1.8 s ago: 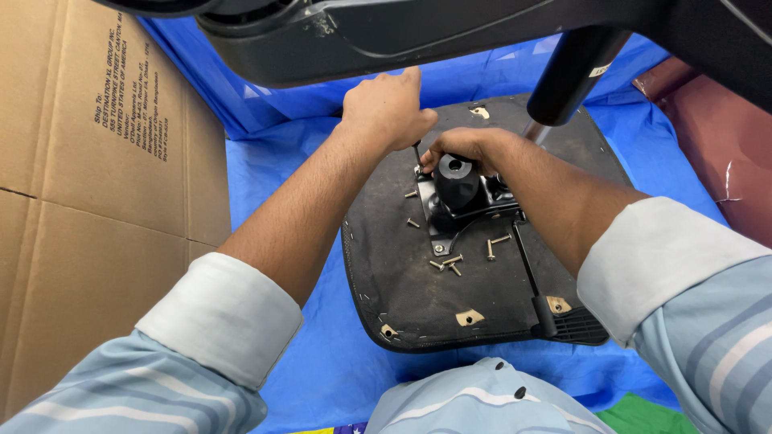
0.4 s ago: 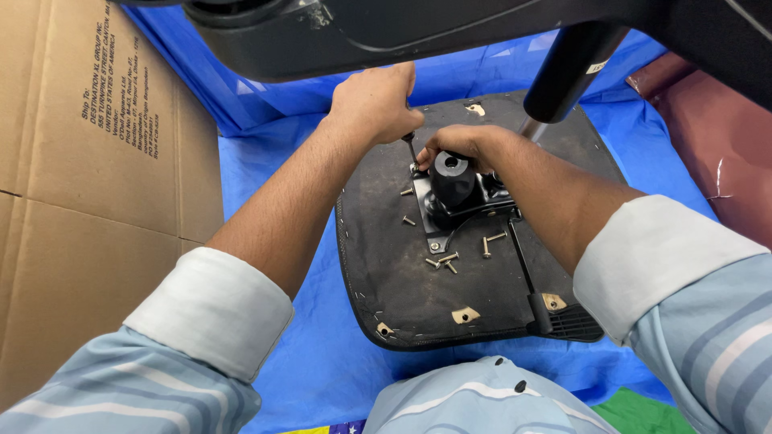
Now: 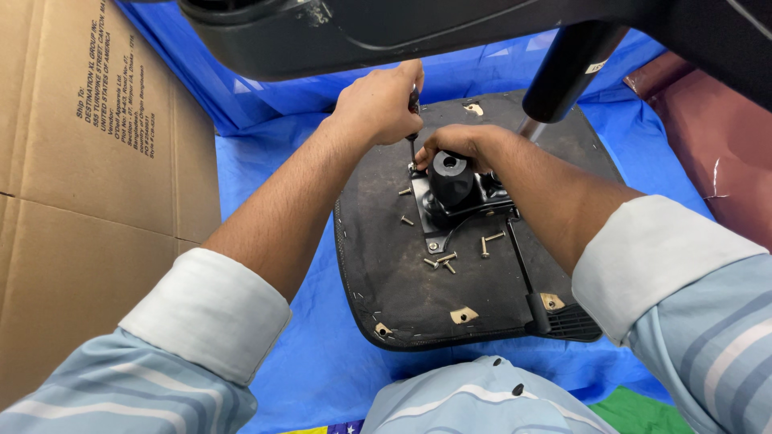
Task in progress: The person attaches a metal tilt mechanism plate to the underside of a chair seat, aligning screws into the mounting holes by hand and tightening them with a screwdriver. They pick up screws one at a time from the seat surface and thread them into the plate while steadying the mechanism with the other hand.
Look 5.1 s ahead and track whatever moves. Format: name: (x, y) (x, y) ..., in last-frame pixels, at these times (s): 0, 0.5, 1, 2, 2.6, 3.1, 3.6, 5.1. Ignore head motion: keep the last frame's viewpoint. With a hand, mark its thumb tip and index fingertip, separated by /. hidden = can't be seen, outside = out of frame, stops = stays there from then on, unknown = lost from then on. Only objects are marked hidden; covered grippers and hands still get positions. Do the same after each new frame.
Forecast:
left hand: (414, 119)/(408, 91) (418, 100)/(398, 88) (422, 109)/(397, 95) (411, 111)/(401, 84) (414, 119)/(402, 89) (422, 114)/(406, 93) (416, 98)/(395, 99) (418, 106)/(409, 99)

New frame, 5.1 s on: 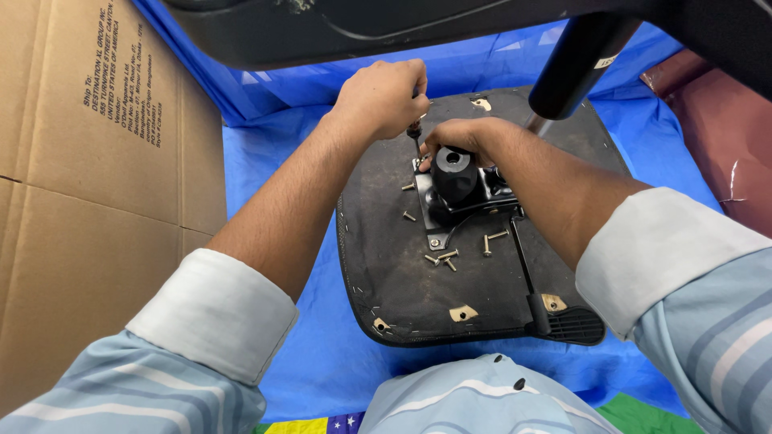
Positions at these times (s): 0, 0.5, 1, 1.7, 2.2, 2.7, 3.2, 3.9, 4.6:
left hand: (424, 102)/(415, 94) (421, 110)/(411, 90) (422, 101)/(405, 87) (407, 116)/(403, 89) (414, 115)/(401, 95) (410, 113)/(404, 93) (416, 113)/(399, 82) (415, 107)/(405, 85) (416, 103)/(403, 83)

